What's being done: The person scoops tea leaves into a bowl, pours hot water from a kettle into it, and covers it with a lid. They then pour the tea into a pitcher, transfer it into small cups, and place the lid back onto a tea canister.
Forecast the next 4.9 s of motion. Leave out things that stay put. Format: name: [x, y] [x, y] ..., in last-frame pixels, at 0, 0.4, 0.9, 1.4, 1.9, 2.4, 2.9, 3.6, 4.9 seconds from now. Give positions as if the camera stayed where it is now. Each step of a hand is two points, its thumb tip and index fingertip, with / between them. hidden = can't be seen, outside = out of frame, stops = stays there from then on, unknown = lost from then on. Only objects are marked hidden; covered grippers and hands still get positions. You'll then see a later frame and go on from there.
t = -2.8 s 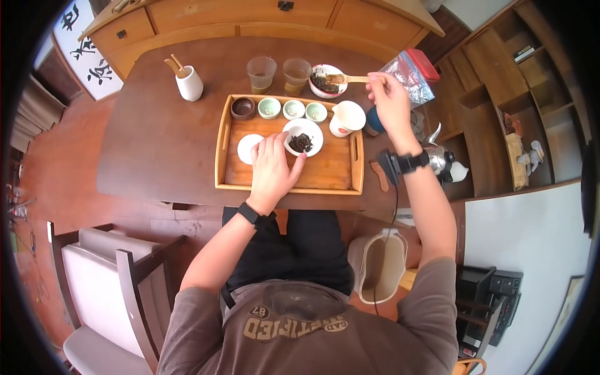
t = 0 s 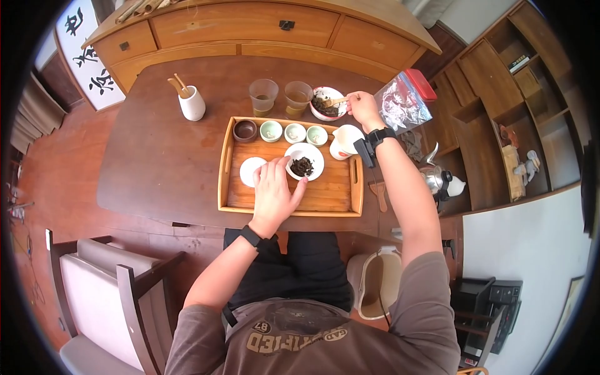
wooden tea scoop: [338, 100] [341, 101] [340, 102] [344, 98] [353, 114] [330, 159] [346, 97] [344, 107] [351, 110]
right hand: [349, 94]/[344, 98] [353, 97]/[347, 101] [351, 99]/[347, 102] [356, 99]/[352, 101] [376, 119]/[369, 119] [349, 164]/[343, 160] [357, 98]/[354, 96] [355, 101]/[361, 97] [376, 196]/[372, 209]

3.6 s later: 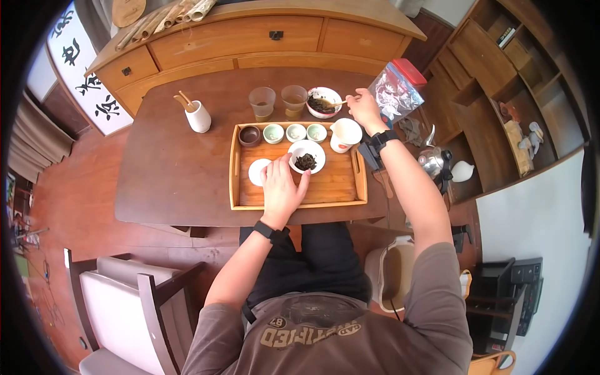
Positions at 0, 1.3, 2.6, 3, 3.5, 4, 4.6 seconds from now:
right hand: [347, 96]/[353, 92] [380, 183]/[378, 196] [381, 179]/[381, 193] [375, 172]/[376, 187] [371, 177]/[373, 191] [391, 177]/[391, 191] [446, 182]/[442, 186]

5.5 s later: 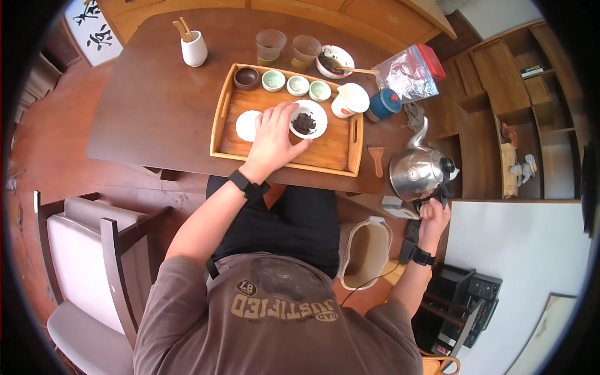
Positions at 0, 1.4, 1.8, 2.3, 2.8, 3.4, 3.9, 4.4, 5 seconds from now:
steel gooseneck kettle: [420, 174] [374, 183] [373, 180] [373, 174] [374, 170] [368, 168] [375, 176] [381, 188] [379, 181]
left hand: [306, 140]/[296, 104] [309, 150]/[306, 111] unknown
right hand: [433, 197]/[431, 199] [395, 193]/[391, 190] [394, 190]/[390, 185] [394, 181]/[390, 178] [396, 176]/[392, 174] [390, 173]/[386, 169] [397, 182]/[394, 177] [402, 199]/[399, 194] unknown

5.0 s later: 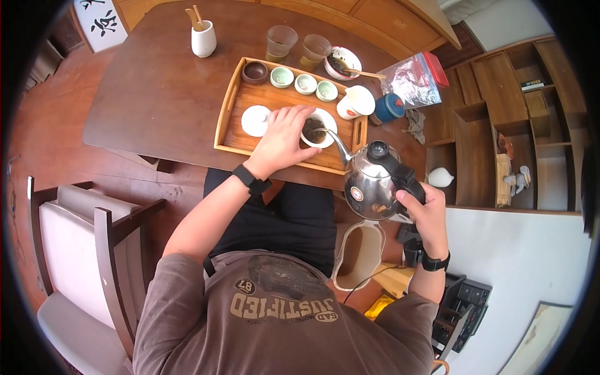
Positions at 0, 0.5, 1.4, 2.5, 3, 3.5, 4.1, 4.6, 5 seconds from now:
steel gooseneck kettle: [384, 182] [383, 177] [378, 180] [425, 163] stops
white gaiwan lid: [256, 121] [256, 121] [256, 121] [256, 121] [256, 121] [261, 121] [308, 118] [324, 129] [324, 130]

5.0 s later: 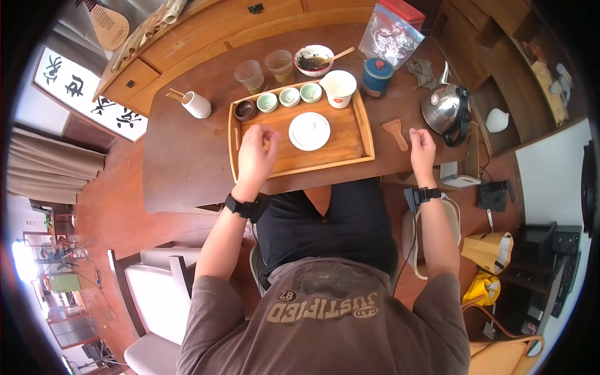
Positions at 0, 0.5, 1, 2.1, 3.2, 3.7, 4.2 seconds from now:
left hand: [278, 137]/[272, 134] [222, 163]/[218, 163] stops
right hand: [412, 129]/[412, 139] [304, 150]/[307, 118] [295, 149]/[296, 120] [299, 151]/[289, 119] [314, 133]/[312, 121] [307, 141]/[306, 129] [304, 141]/[305, 129]

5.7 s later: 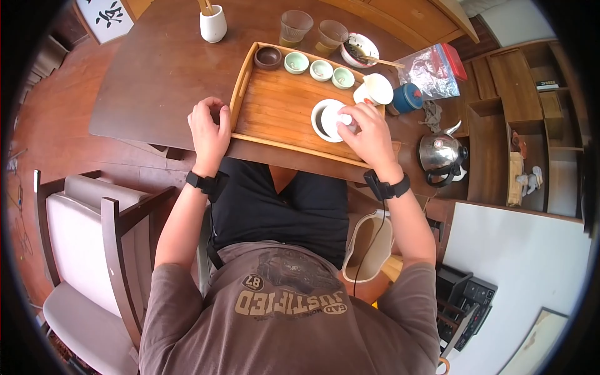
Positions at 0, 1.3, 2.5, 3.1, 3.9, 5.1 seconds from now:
left hand: [224, 107]/[219, 102] [257, 87]/[253, 81] [275, 100]/[270, 101] [306, 110]/[299, 97] [334, 142]/[357, 126] [323, 140]/[338, 102]
right hand: [339, 125]/[343, 115] [391, 148]/[386, 146] [387, 145]/[383, 146] [387, 146]/[380, 147] [389, 146]/[381, 146] [335, 125]/[340, 108]

